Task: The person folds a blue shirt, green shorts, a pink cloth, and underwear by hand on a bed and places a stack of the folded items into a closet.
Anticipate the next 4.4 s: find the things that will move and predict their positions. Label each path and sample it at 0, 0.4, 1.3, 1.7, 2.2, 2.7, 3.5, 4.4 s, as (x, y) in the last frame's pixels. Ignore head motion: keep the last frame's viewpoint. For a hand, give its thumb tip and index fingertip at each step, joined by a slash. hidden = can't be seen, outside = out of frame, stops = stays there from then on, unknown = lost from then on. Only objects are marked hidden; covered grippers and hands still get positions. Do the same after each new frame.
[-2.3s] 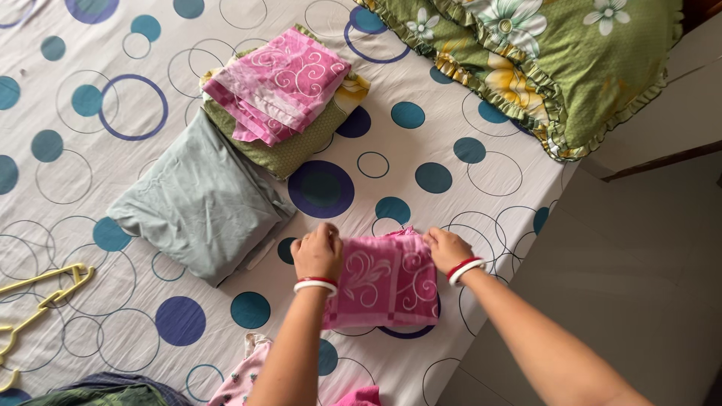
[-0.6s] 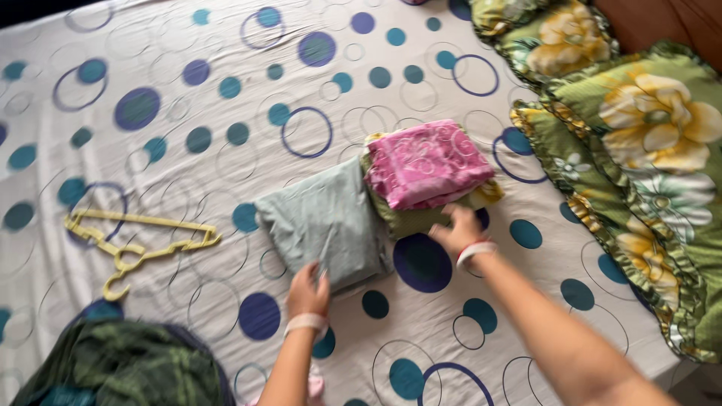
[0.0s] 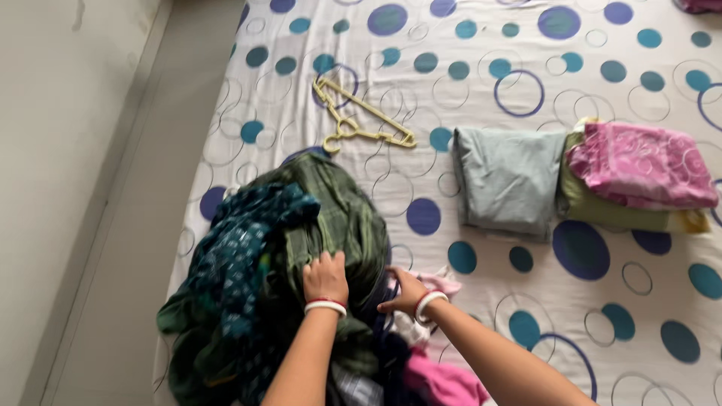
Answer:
green plaid shirt: (327, 231) (320, 248) (479, 308) (465, 315) (493, 305) (568, 343) outside (588, 323)
white plastic hanger: hidden hidden (385, 185) (414, 184) (439, 202) (590, 224) outside (529, 203)
light blue plaid shirt: (359, 391) (359, 391) (324, 280) (375, 224) (393, 285) stops
white plastic hanger: hidden hidden (370, 195) (395, 190) (399, 199) stops
dark pinstriped shirt: (381, 288) (386, 270) hidden hidden (639, 333) stops
left hand: (332, 264)/(333, 261) (293, 284)/(287, 275) (457, 367)/(458, 331) (375, 258)/(366, 243) (421, 273)/(416, 264) (486, 223)/(467, 190) (569, 301)/(563, 188) (464, 195)/(479, 195)
right hand: (384, 304)/(390, 265) (396, 308)/(419, 280) (586, 314)/(579, 284) (520, 284)/(533, 263) (427, 239)/(434, 243) (591, 272)/(568, 265) outside (670, 217)/(637, 213)

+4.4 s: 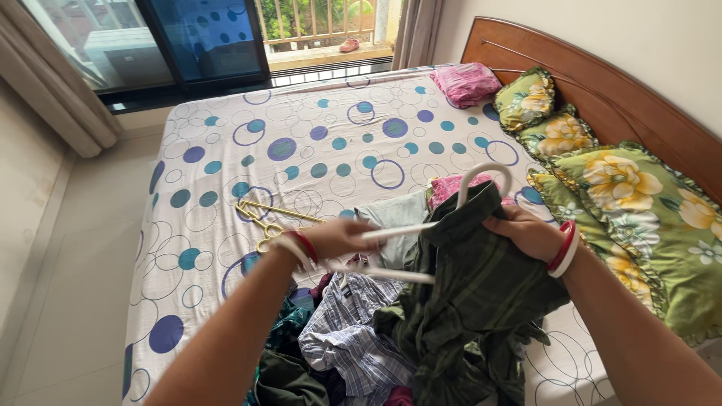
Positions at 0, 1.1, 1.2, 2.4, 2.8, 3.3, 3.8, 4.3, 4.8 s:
green plaid shirt: (479, 299) (427, 250) (426, 239) (663, 212) (583, 256) stops
white plastic hanger: (420, 237) (262, 220) stops
light blue plaid shirt: (352, 333) (352, 333) (352, 333) (388, 347) (399, 358) (412, 323) (435, 320) (447, 314) (432, 291)
white plastic hanger: (334, 267) (334, 267) (334, 267) (310, 280) (318, 292) (411, 252) (402, 284) (316, 287) (240, 230)
left hand: (373, 239)/(383, 238) (387, 279)/(370, 226) (405, 297)/(391, 234) (334, 323)/(315, 297) (337, 332)/(305, 327) (340, 296)/(350, 277) (351, 283)/(347, 268) (286, 269)/(290, 279) (367, 283)/(330, 244)
right hand: (487, 217)/(475, 222) (482, 237)/(474, 237) (479, 225)/(470, 225) (687, 267)/outside (512, 280)/(521, 264) (410, 265)/(414, 242) (448, 274)/(444, 261) (500, 266)/(493, 264) (452, 256)/(452, 260)

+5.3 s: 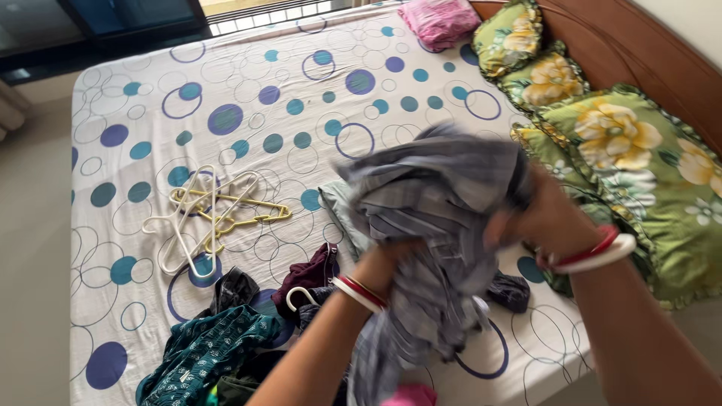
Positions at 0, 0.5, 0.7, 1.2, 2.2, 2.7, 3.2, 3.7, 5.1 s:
light blue plaid shirt: (434, 226) (607, 153) (663, 152) (530, 250) stops
dark pinstriped shirt: (333, 327) (333, 327) (333, 327) (395, 316) (404, 342) (468, 334) (465, 307) (447, 299) (495, 288)
white plastic hanger: (301, 299) (301, 299) (301, 299) (291, 303) (355, 274) (435, 235) (410, 224) (373, 253) (235, 230)
left hand: (415, 258)/(429, 245) (458, 194)/(458, 167) (391, 245)/(385, 237) (323, 323)/(297, 314) (313, 279)/(317, 267) (363, 257)/(344, 225) (321, 226)/(337, 202) (298, 278)/(328, 265) (490, 251)/(466, 222)
right hand: (483, 209)/(480, 188) (563, 226)/(613, 184) (622, 216)/(705, 187) (505, 277)/(527, 237) (393, 280)/(405, 247) (490, 227)/(500, 215) (500, 196)/(500, 206) (495, 164)/(496, 173) (516, 248)/(521, 233)

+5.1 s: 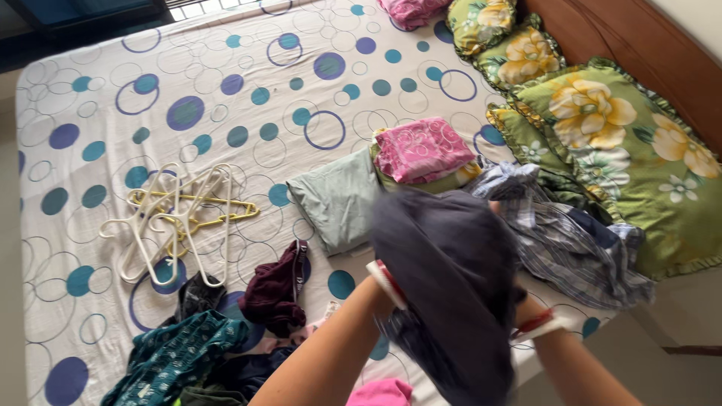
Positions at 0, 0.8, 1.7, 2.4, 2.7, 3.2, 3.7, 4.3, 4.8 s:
dark pinstriped shirt: (451, 282) (509, 248) outside stops
navy blue shorts: (257, 370) outside outside outside (232, 393) hidden outside outside outside
left hand: (455, 242)/(432, 212) (282, 373)/(264, 356) outside/(184, 389) (155, 195)/(139, 121) outside (211, 237)/(197, 206) (339, 233)/(331, 189) (284, 228)/(244, 185) (256, 190)/(286, 173)
right hand: (478, 238)/(485, 222) (539, 229)/(571, 198) (249, 391)/(234, 365) (330, 297)/(320, 243) (415, 181)/(412, 157) (401, 214)/(395, 189) (420, 270)/(385, 191) (283, 202)/(281, 134) (335, 280)/(369, 222)

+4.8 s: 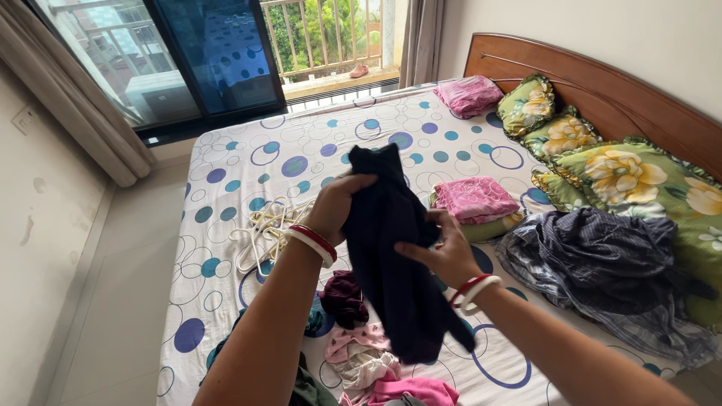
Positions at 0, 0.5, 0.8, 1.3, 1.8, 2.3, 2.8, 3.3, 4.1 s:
navy blue shorts: (397, 254) (362, 266) (360, 279) (385, 289) (386, 250) (378, 281) (403, 287) (393, 280) (408, 222)
left hand: (366, 177)/(379, 175) (358, 203)/(370, 197) (349, 204)/(362, 188) (362, 232)/(366, 188) (342, 224)/(351, 171) (358, 207)/(361, 193) (378, 186)/(387, 157) (330, 186)/(355, 182) (285, 212)/(278, 189)
right hand: (401, 249)/(425, 219) (397, 258)/(381, 250) (371, 298)/(372, 280) (425, 269)/(410, 241) (436, 273)/(429, 264) (441, 267)/(423, 256) (404, 245)/(423, 205) (374, 210)/(374, 201) (529, 113)/(529, 114)

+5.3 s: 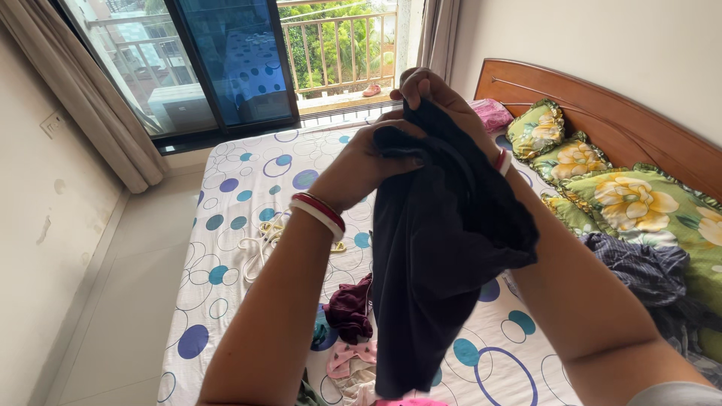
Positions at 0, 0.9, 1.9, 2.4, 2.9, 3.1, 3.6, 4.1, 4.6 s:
navy blue shorts: (440, 242) (384, 250) (383, 267) (458, 302) (567, 283) (540, 317) (502, 367) (509, 354) (501, 370)
left hand: (420, 167)/(423, 143) (380, 195)/(387, 173) (357, 220)/(357, 203) (418, 253)/(413, 252) (497, 250)/(514, 239) (486, 325)/(499, 314) (466, 404)/(465, 391) (498, 351)/(498, 326) (492, 364)/(492, 334)
right hand: (425, 82)/(413, 101) (404, 233)/(401, 202) (433, 266)/(443, 246) (527, 276)/(527, 259) (647, 312)/(656, 301) (595, 385)/(597, 376) outside (513, 358)/(532, 335) (501, 379)/(517, 353)

